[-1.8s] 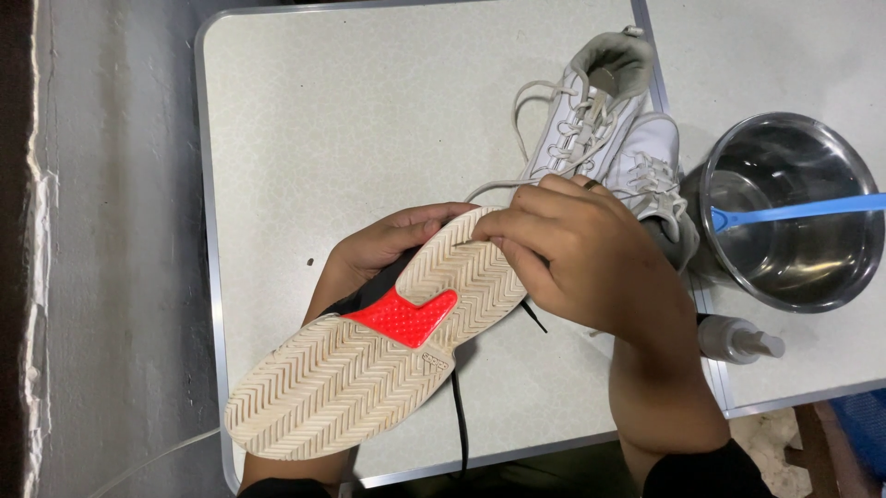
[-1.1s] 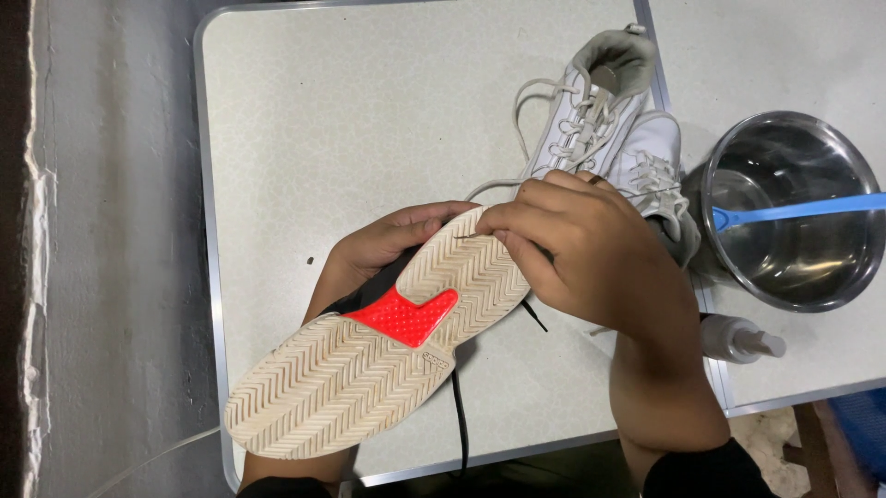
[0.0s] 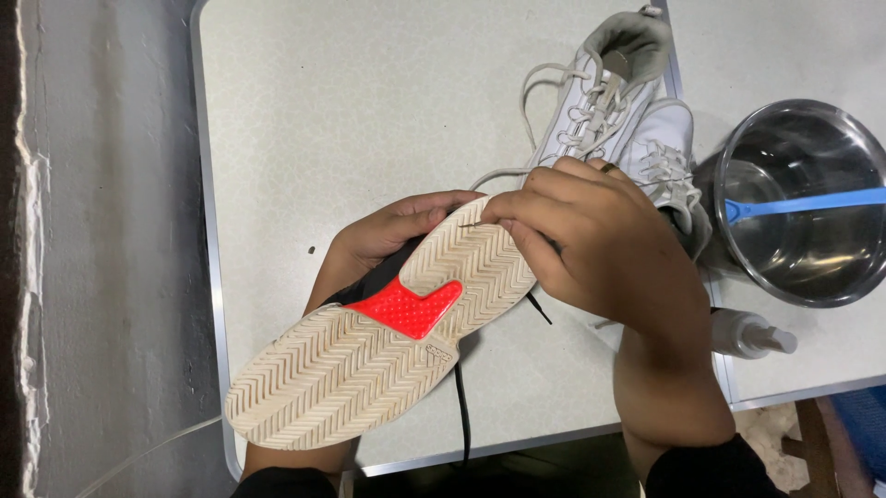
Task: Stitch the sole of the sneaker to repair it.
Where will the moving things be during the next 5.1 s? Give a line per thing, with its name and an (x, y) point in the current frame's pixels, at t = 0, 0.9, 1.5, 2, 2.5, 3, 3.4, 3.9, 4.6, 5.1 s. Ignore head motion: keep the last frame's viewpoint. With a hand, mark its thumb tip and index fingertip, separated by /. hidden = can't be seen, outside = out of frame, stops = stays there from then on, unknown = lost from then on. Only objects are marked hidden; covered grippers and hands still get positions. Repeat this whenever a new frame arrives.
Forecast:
thin metal needle tool: (476, 224) (480, 225) (479, 233) (480, 237) (484, 227) (497, 234) (502, 233) (488, 236) (489, 233) (499, 234)
right hand: (510, 218)/(494, 218) (519, 220)/(500, 219) (525, 223)/(500, 225) (530, 222)/(498, 228) (533, 213)/(504, 224) (547, 216)/(516, 229) (542, 219)/(519, 227) (537, 227)/(515, 230) (539, 221)/(513, 231) (545, 221)/(520, 230)

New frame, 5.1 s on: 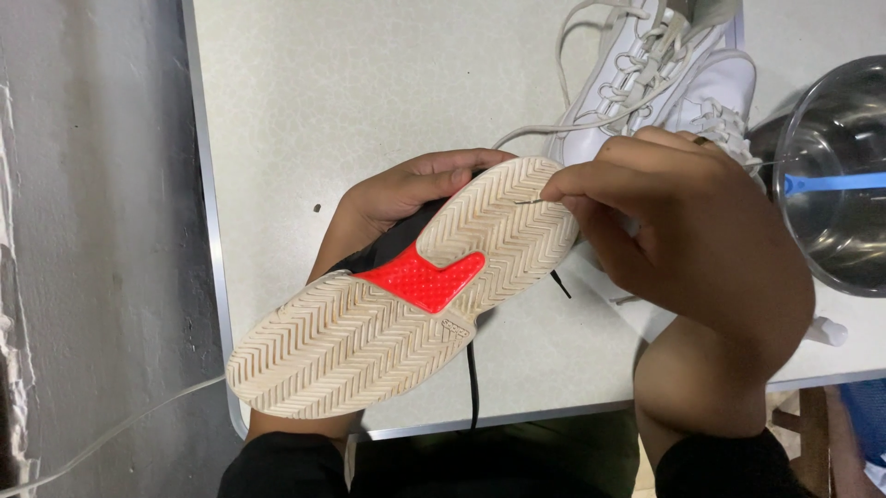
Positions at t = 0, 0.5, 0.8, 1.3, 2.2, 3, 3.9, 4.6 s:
thin metal needle tool: (532, 202) (518, 202) (517, 203) (538, 202) (519, 178) stops
right hand: (587, 190)/(556, 198) (580, 189)/(546, 198) (577, 187)/(548, 202) (585, 192)/(558, 200) (575, 173)/(546, 186) (573, 171)/(549, 182) (574, 171)/(548, 174) (572, 170)/(544, 176)

